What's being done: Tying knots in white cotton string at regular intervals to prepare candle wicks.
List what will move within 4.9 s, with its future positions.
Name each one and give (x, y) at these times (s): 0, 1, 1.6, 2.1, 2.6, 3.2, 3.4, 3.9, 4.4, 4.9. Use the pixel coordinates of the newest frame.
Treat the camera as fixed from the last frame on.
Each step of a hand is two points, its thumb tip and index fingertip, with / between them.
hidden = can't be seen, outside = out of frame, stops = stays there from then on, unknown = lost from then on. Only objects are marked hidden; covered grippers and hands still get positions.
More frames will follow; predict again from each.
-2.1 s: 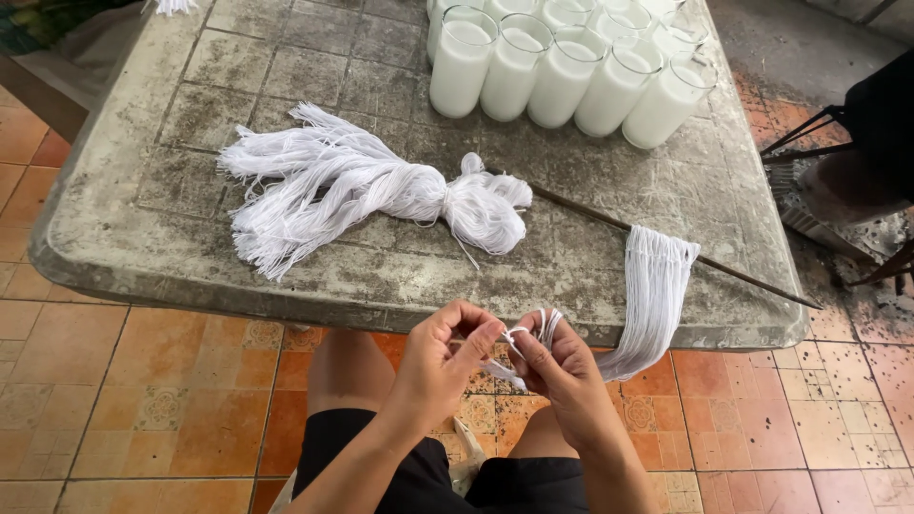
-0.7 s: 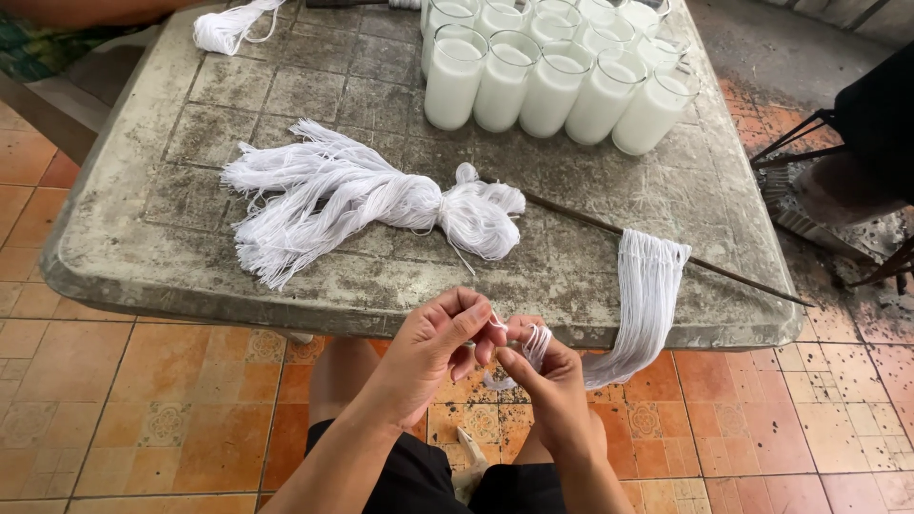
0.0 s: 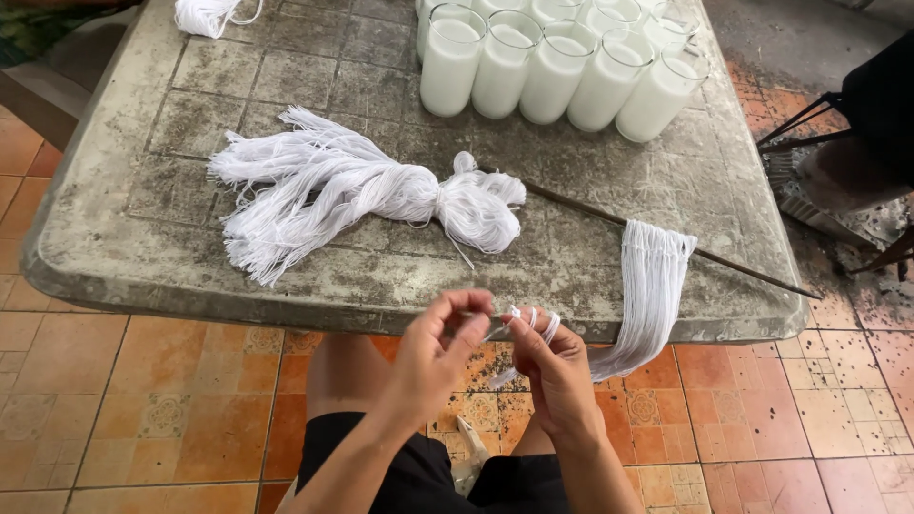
small bunch of white wick strings: (543, 327) (561, 319) (547, 339) (532, 338) (539, 342) (550, 354) stops
left hand: (482, 319)/(493, 307) (497, 370)/(492, 378) (500, 343)/(506, 345) (487, 328)/(496, 319) (499, 352)/(499, 320) (505, 356)/(511, 370) (511, 368)/(513, 376) (524, 385)/(510, 338) (490, 343)/(492, 352) (520, 355)/(512, 359)
right hand: (515, 326)/(508, 328) (552, 325)/(553, 322) (524, 344)/(519, 349) (518, 341)/(514, 344) (522, 342)/(509, 337) (532, 344)/(515, 340) (537, 339)/(522, 338) (543, 333)/(529, 333) (535, 336)/(517, 331) (521, 356)/(508, 346)

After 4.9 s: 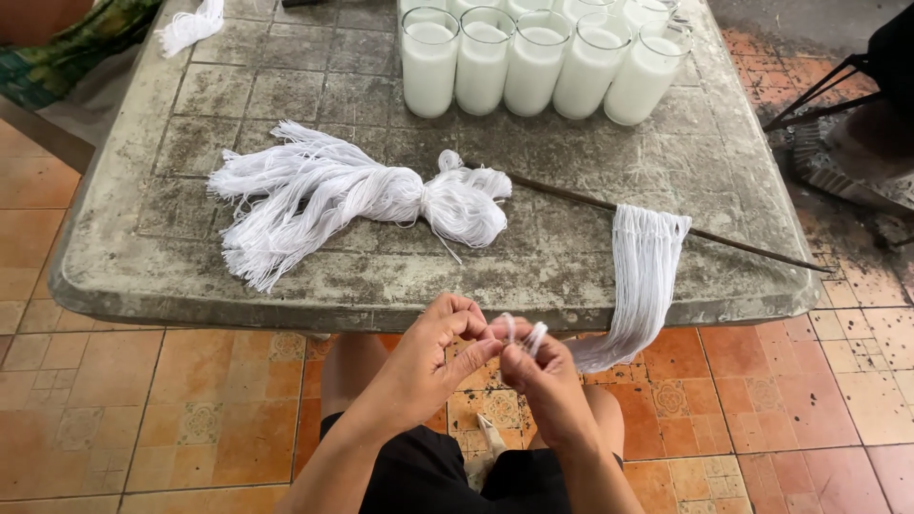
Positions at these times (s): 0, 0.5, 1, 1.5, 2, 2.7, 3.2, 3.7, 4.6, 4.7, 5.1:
small bunch of white wick strings: (531, 337) (525, 350) (513, 354) (547, 354) (540, 319) (530, 234) (705, 255) (724, 379) (528, 351) (529, 358) (572, 346)
single white cotton strand: hidden hidden hidden hidden hidden (504, 231) (564, 248) (655, 344) (480, 341) (496, 353) (528, 337)
left hand: (495, 345)/(491, 350) (490, 341)/(487, 340) (501, 372)/(493, 307) (471, 388)/(473, 407) (460, 279)/(462, 281) (460, 237)/(471, 210) (462, 242)/(468, 213) (570, 361)/(582, 359) (471, 350)/(458, 347) (472, 353)/(460, 352) (467, 349)/(466, 354)
right hand: (506, 347)/(493, 339) (518, 336)/(505, 359) (478, 354)/(463, 338) (620, 298)/(603, 293) (529, 247)/(520, 252) (483, 238)/(497, 238) (658, 262)/(652, 266) (731, 340)/(753, 338) (492, 356)/(481, 346) (492, 364)/(482, 353) (532, 346)/(521, 332)

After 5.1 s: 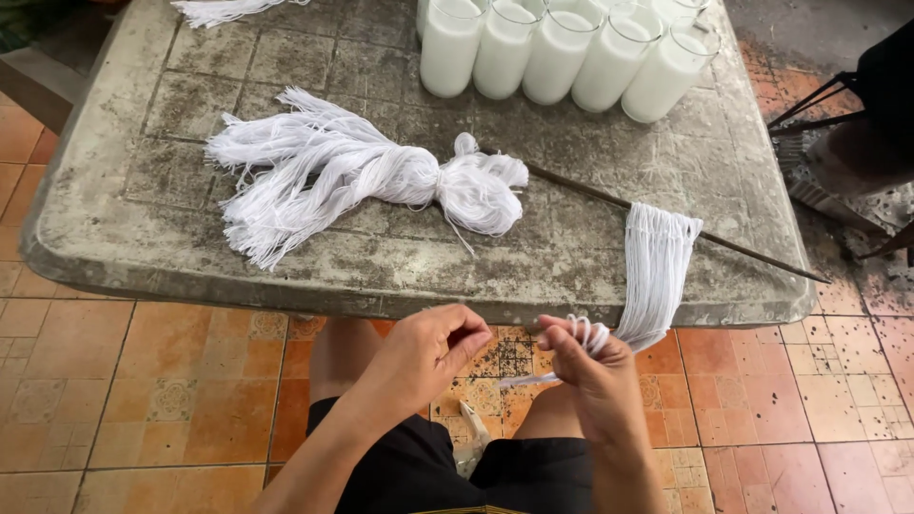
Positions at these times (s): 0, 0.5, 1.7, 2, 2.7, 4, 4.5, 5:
small bunch of white wick strings: (591, 340) (604, 485) (701, 368) (732, 326) (564, 336) (564, 349) (705, 342) (748, 379)
single white cotton strand: (550, 328) (615, 418) (624, 329) (537, 267) (566, 266) (565, 271) (580, 327) (605, 313)
left hand: (490, 338)/(487, 343) (606, 373)/(613, 358) (555, 344)/(572, 355) (418, 265)/(415, 270) (468, 312)/(467, 290) (491, 316)/(494, 312) (476, 345)/(493, 342) (421, 305)/(436, 297)
right hand: (550, 338)/(538, 323) (661, 503)/outside (683, 317)/(683, 335) (705, 289)/(708, 286) (520, 324)/(511, 322) (507, 343)/(505, 344) (683, 298)/(689, 309) (784, 324)/(785, 346)

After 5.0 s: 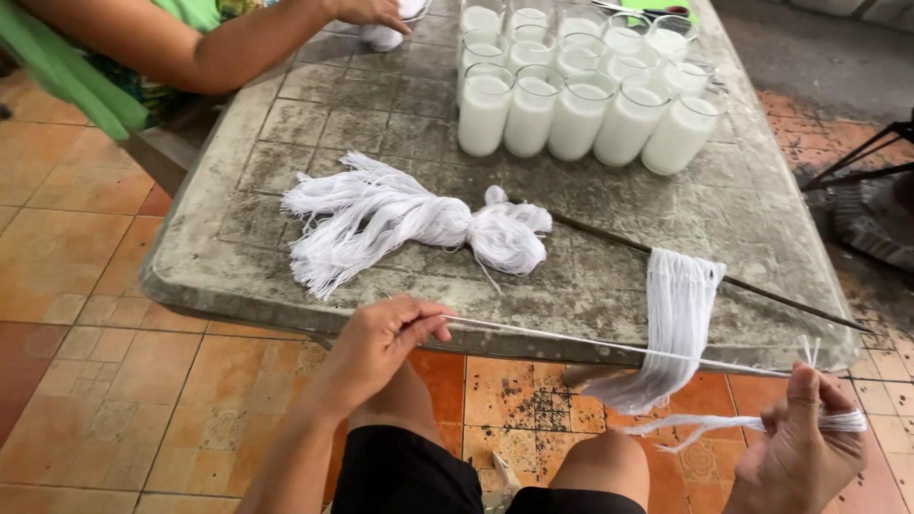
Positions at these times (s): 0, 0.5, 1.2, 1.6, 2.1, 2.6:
small bunch of white wick strings: (771, 423) (769, 431) (574, 368) (599, 365) (598, 364) (590, 363)
single white cotton strand: (614, 346) (572, 376) (494, 378) (469, 361) (545, 357) (544, 367)
left hand: (443, 329)/(457, 323) (478, 351)/(488, 336) (508, 377)/(523, 370) (533, 372)/(524, 378) (536, 353)/(534, 356) (534, 358)/(528, 366)
right hand: (803, 366)/(808, 389) (774, 380)/(773, 380) (509, 383)/(511, 382) (545, 368)/(548, 366) (550, 372)/(551, 368) (555, 366)/(555, 370)

